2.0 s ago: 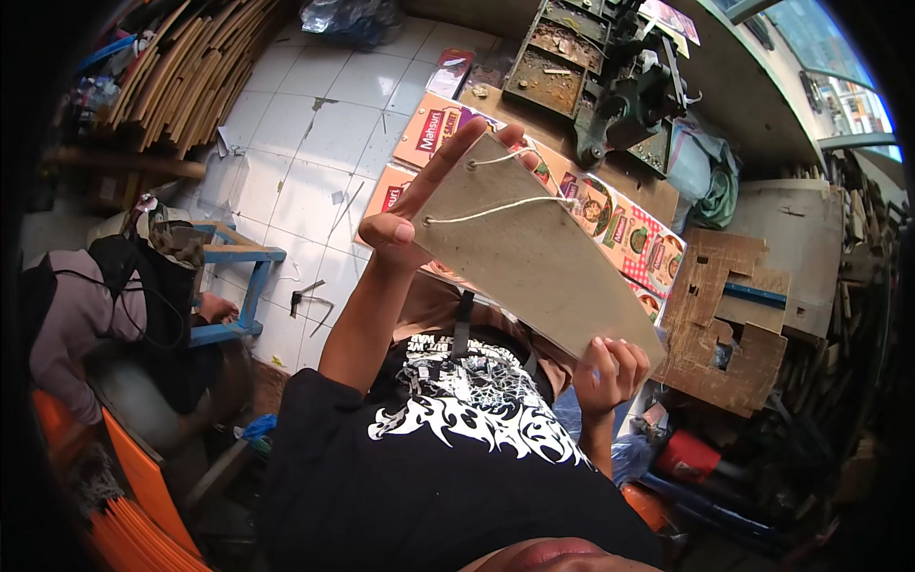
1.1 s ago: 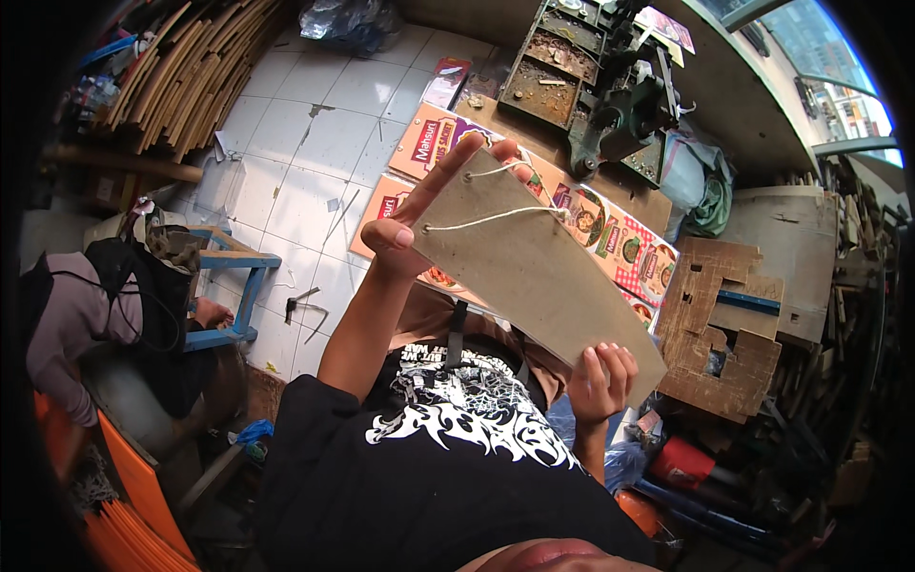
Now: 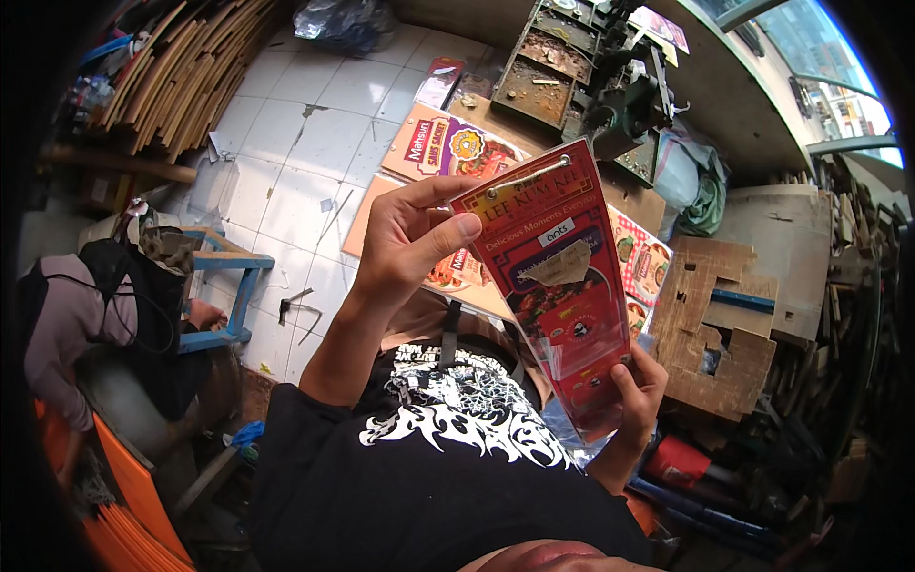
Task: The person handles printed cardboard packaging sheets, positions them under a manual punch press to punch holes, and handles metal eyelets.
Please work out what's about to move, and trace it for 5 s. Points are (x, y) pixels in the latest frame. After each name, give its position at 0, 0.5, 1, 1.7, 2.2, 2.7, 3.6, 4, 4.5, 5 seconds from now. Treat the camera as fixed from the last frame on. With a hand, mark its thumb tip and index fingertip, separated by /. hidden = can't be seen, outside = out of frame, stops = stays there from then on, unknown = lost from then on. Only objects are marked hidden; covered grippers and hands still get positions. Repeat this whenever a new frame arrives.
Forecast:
red cardboard hanger card with string: (563, 293) (525, 295) (489, 277) (501, 180) (487, 116) (497, 22) (565, 18) (584, 19) (598, 45) (598, 45)
left hand: (473, 220)/(482, 180) (437, 206)/(448, 203) (373, 183)/(383, 176) (436, 275)/(449, 192) (458, 195)/(437, 136) (476, 14)/outside (560, 3)/outside (571, 15)/(563, 1) (512, 119)/(507, 139) (513, 244)/(558, 253)
right hand: (615, 366)/(620, 334) (577, 362)/(579, 336) (565, 378)/(565, 366) (569, 311)/(570, 294) (521, 243)/(533, 216) (536, 251)/(535, 237) (537, 268)/(530, 254) (535, 264)/(529, 253) (525, 270)/(521, 257) (491, 315)/(491, 270)

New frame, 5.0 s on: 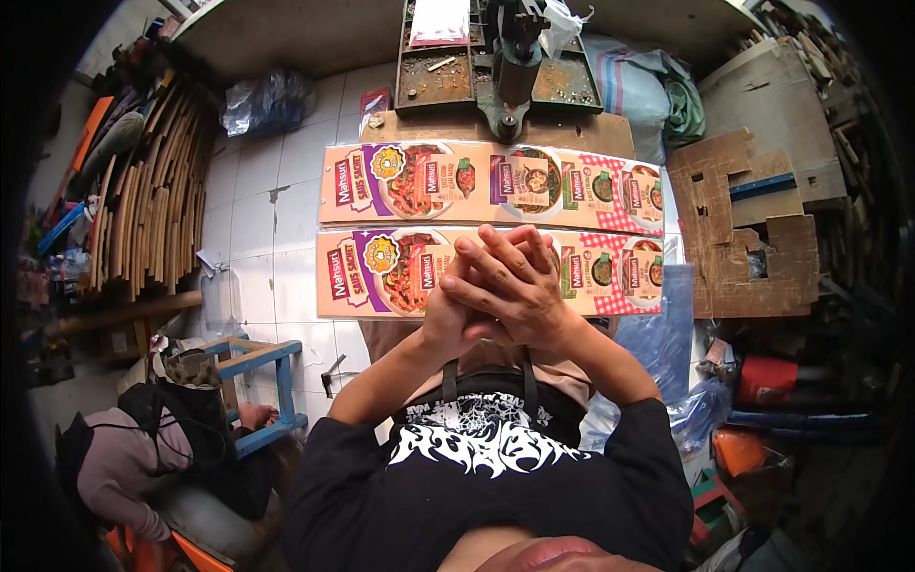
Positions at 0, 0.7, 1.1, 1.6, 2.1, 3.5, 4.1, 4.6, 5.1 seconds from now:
left hand: (454, 241)/(515, 227) (328, 177)/(305, 163) (313, 211)/(323, 221) (318, 209)/(334, 218) (319, 207)/(336, 216) (315, 210)/(334, 214) (319, 202)/(339, 210) (317, 214)/(334, 220) (305, 148)/(304, 147)
right hand: (466, 324)/(443, 279) (652, 189)/(667, 170) (668, 233)/(654, 234) (659, 240)/(669, 231) (493, 346)/(504, 345) (692, 253)/(686, 256) (662, 205)/(646, 212) (658, 199)/(645, 202) (660, 197)/(665, 196)

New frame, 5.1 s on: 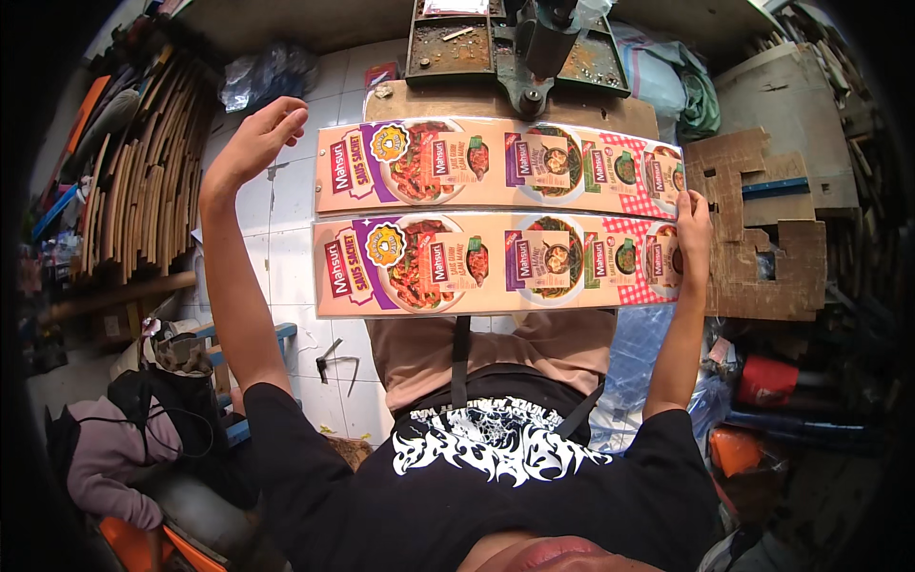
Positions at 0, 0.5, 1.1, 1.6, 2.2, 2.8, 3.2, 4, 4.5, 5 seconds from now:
left hand: (307, 115)/(306, 116) (466, 116)/(460, 113) (462, 119)/(455, 120) stops
right hand: (685, 192)/(688, 192) (570, 135)/(573, 122) (566, 139)/(571, 126) (547, 162)/(541, 143) (536, 174)/(529, 155) (571, 135)/(582, 140) (589, 129)/(591, 144) (580, 129)/(583, 131) (569, 137)/(581, 136) (581, 129)/(586, 129)

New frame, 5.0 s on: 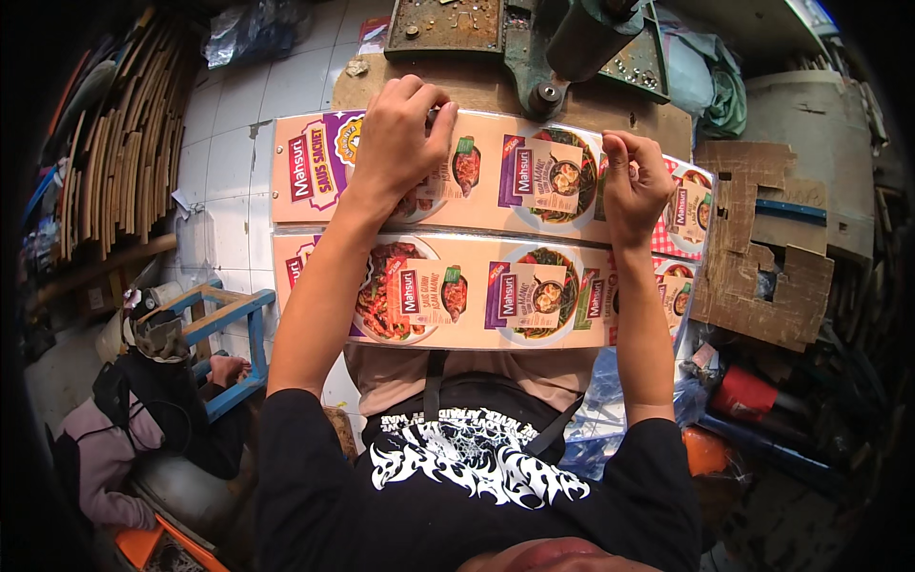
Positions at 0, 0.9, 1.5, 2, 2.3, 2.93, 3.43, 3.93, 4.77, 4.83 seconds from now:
left hand: (451, 108)/(443, 108) (463, 108)/(444, 95) outside outside (407, 457)/(421, 435) (444, 368)/(428, 342) (346, 368)/(321, 338) (236, 285)/(259, 264) (291, 229)/(276, 199) (288, 232)/(272, 202)
right hand: (603, 138)/(610, 138) (737, 168)/(703, 177) (637, 280)/(637, 275) (572, 305)/(569, 305) (574, 314)/(568, 314) (596, 319)/(590, 318) (586, 342)/(581, 339) (721, 328)/(712, 314) (678, 267)/(700, 241) (681, 268)/(703, 243)

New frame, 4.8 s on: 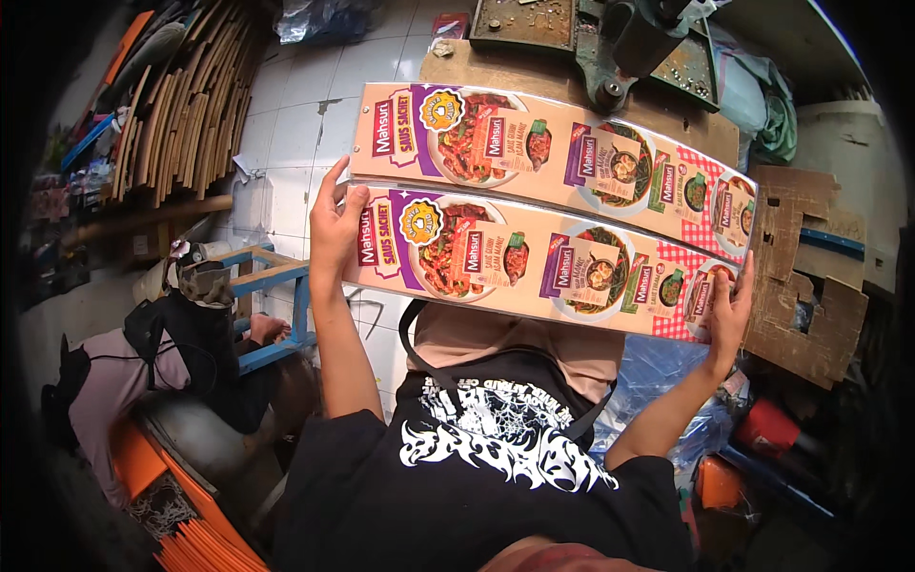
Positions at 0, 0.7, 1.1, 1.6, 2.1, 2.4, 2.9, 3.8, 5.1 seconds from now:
stack of peach Mahsuri printed sheets: (536, 260) (538, 253) (538, 252) (537, 253) (539, 250) (537, 249) (539, 248) (551, 231) (537, 254)
right hand: (722, 271)/(744, 250) (725, 258)/(748, 238) stops

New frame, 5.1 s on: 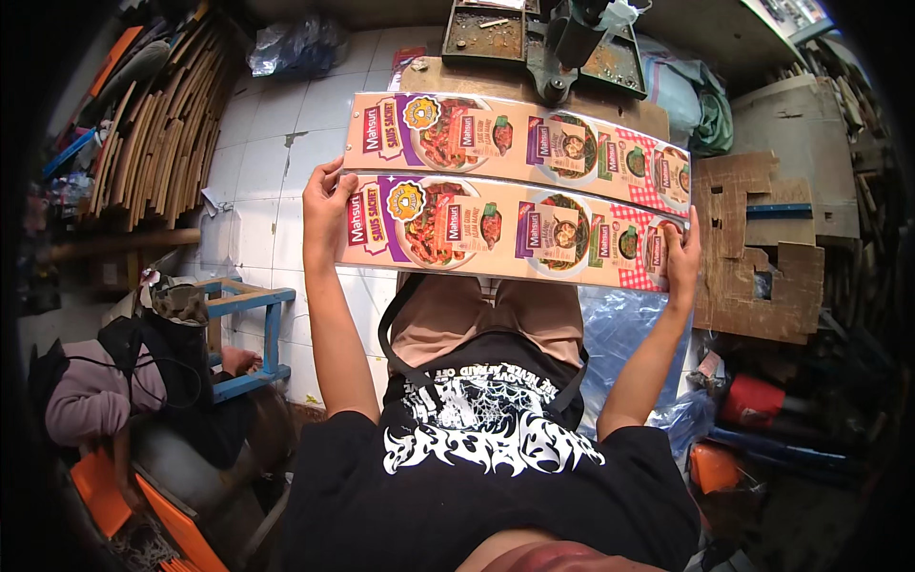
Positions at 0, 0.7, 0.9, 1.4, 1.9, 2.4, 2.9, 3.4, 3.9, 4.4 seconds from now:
left hand: (353, 172)/(347, 160) (351, 176)/(343, 164) (349, 178)/(342, 164) (349, 186)/(323, 155) (288, 533)/(292, 510) (379, 449)/(420, 413) (330, 207)/(315, 190) (350, 181)/(346, 177) (353, 220)/(336, 209) (347, 223)/(332, 206)
right hand: (671, 224)/(688, 207) (670, 228)/(689, 210) (670, 228)/(689, 210) (671, 231)/(690, 212) (673, 230)/(691, 213) (676, 234)/(697, 218) (684, 226)/(694, 217) (689, 232)/(695, 224) (682, 253)/(693, 244) (640, 110)/(641, 99)

